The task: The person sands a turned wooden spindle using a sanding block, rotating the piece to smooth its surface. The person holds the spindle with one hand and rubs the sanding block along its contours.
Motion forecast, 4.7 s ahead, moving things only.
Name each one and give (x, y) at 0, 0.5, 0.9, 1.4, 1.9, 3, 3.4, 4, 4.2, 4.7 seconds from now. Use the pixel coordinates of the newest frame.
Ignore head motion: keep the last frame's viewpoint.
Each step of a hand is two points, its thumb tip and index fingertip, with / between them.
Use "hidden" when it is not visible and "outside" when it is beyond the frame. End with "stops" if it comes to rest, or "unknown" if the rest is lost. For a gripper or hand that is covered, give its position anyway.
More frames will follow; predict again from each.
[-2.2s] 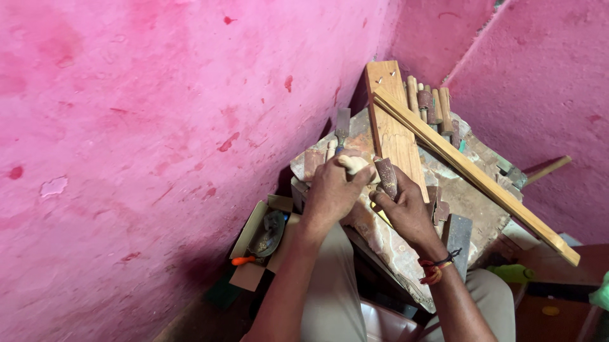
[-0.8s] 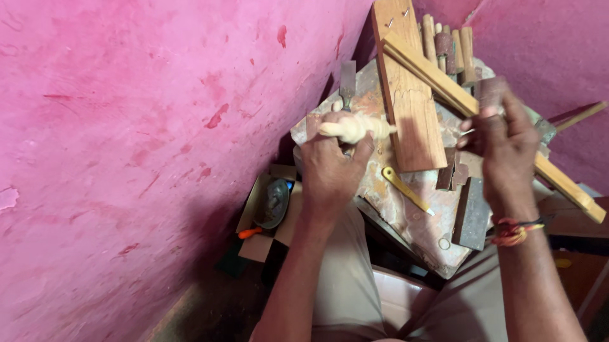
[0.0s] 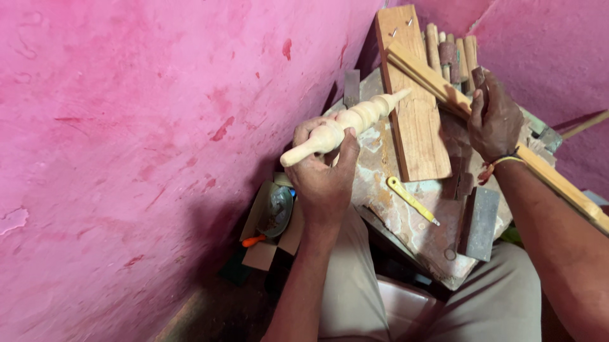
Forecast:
turned wooden spindle: (350, 122) (356, 123) (354, 124) (358, 122) (360, 127) (421, 159) (414, 160) (400, 148) (411, 158) (407, 161)
brown sandpaper block: (479, 80) (510, 57) (538, 44) (563, 46) (526, 104) (451, 155) (439, 155) (430, 153) (443, 140) (462, 153)
left hand: (353, 133)/(335, 122) (358, 138)/(337, 123) (356, 139)/(329, 127) (368, 134)/(336, 123) (371, 138)/(343, 126) (436, 169)/(430, 144) (432, 172)/(422, 147) (426, 160)/(407, 135) (433, 171)/(417, 144) (423, 167)/(410, 145)
right hand: (478, 95)/(485, 76) (508, 73)/(520, 48) (535, 71)/(556, 30) (560, 74)/(581, 32) (517, 123)/(540, 91) (449, 172)/(456, 145) (442, 170)/(442, 146) (431, 170)/(434, 142) (439, 161)/(445, 130) (464, 173)/(454, 157)

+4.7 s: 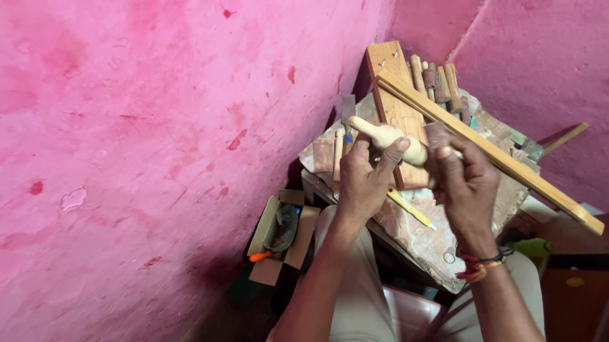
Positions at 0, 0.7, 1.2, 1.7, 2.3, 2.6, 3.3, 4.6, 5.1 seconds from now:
turned wooden spindle: (396, 143) (362, 183) (362, 169) (365, 173) (367, 176) (377, 181) (385, 159) (397, 143) (379, 150)
brown sandpaper block: (437, 137) (398, 165) (377, 163) (380, 161) (383, 175) (394, 175) (399, 165) (413, 162) (435, 136)
left hand: (407, 144)/(397, 134) (327, 143)/(352, 141) (342, 143)/(362, 137) (343, 142)/(367, 140) (350, 144)/(374, 142) (363, 146)/(385, 143) (368, 150)/(387, 129) (395, 151)/(396, 125) (382, 147)/(366, 125)
right hand: (440, 151)/(432, 142) (415, 172)/(405, 154) (389, 176)/(385, 157) (388, 177)/(385, 163) (391, 181)/(390, 165) (401, 180)/(401, 164) (410, 177)/(395, 157) (420, 167)/(411, 148) (437, 162)/(440, 140)

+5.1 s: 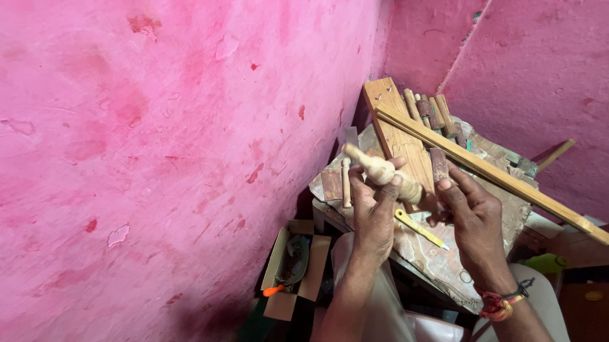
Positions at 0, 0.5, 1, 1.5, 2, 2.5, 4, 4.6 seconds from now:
turned wooden spindle: (392, 181) (406, 185) (425, 181) (433, 187) (385, 208) (380, 195) (382, 200) (385, 200)
brown sandpaper block: (439, 165) (439, 163) (452, 138) (456, 137) (414, 162) (393, 203) (379, 196) (380, 196)
left hand: (395, 178)/(377, 160) (385, 192)/(392, 178) (425, 211)/(423, 169) (401, 202)/(423, 170) (372, 179)/(395, 176) (369, 169)/(383, 160) (364, 171)/(376, 160) (366, 172)/(376, 158)
right hand: (445, 188)/(443, 168) (441, 181)/(431, 172) (466, 156)/(454, 147) (463, 155)/(457, 159) (424, 180)/(416, 179) (408, 216)/(406, 199) (389, 212)/(387, 195) (393, 214)/(391, 196)

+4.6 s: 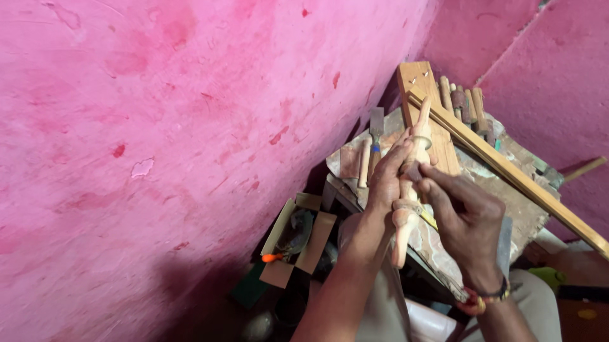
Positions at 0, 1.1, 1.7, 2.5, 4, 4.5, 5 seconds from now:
brown sandpaper block: (414, 172) (413, 188) (415, 189) (417, 177) (418, 179) (412, 191) (413, 183)

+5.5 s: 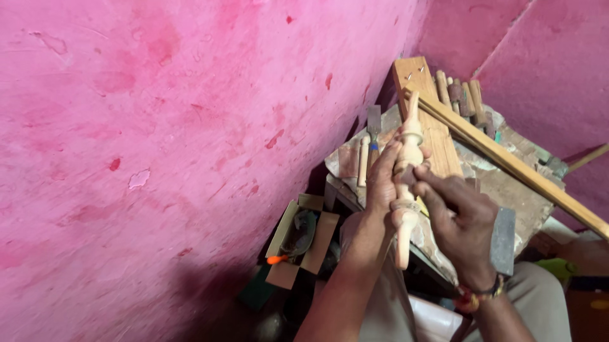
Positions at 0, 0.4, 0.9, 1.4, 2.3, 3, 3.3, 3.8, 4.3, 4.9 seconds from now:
turned wooden spindle: (407, 176) (408, 175) (401, 176) (401, 175) (405, 177) (398, 175) (398, 175) (401, 169) (397, 174) (393, 176)
brown sandpaper block: (406, 176) (407, 174) (414, 187) (407, 184) (408, 180) (411, 186) (411, 185) (417, 181) (438, 177) (401, 198)
left hand: (387, 144)/(401, 132) (390, 145)/(405, 135) (386, 144)/(402, 133) (390, 144)/(403, 134) (392, 146)/(400, 129) (391, 146)/(404, 132) (390, 144)/(405, 135) (385, 145)/(407, 138) (388, 142)/(411, 148) (387, 144)/(400, 133)
right hand: (416, 192)/(416, 174) (419, 190)/(420, 173) (422, 193)/(423, 177) (421, 196)/(421, 179) (420, 195)/(421, 177) (423, 194)/(426, 176) (423, 196)/(425, 178) (426, 195)/(428, 178) (448, 194)/(442, 174) (419, 214)/(410, 191)

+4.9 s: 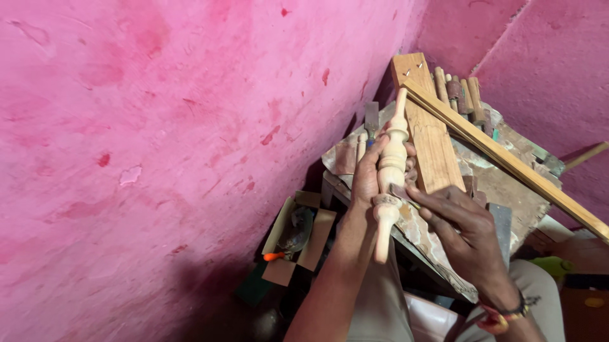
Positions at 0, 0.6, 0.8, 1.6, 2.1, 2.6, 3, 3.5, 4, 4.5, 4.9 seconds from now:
turned wooden spindle: (392, 169) (392, 170) (402, 168) (395, 167) (407, 172) (393, 169) (394, 170) (412, 174) (391, 171) (413, 175) (408, 173)
brown sandpaper block: (401, 192) (399, 193) (406, 187) (408, 185) (411, 183) (404, 186) (415, 190) (412, 180) (407, 194) (415, 172) (413, 175)
left hand: (386, 137)/(400, 125) (387, 137)/(401, 123) (386, 136)/(400, 123) (389, 136)/(405, 128) (390, 139)/(403, 127) (388, 137)/(401, 127) (392, 138)/(403, 124) (395, 142)/(408, 128) (389, 138)/(405, 127) (396, 142)/(411, 132) (393, 140)/(409, 130)
right hand: (419, 208)/(410, 185) (421, 210)/(413, 189) (421, 207)/(415, 186) (432, 199)/(426, 180) (429, 198)/(425, 179) (430, 200)/(428, 182) (435, 201)/(432, 184) (431, 199)/(431, 184) (429, 203)/(426, 186) (436, 195)/(434, 180) (435, 195)/(433, 179)

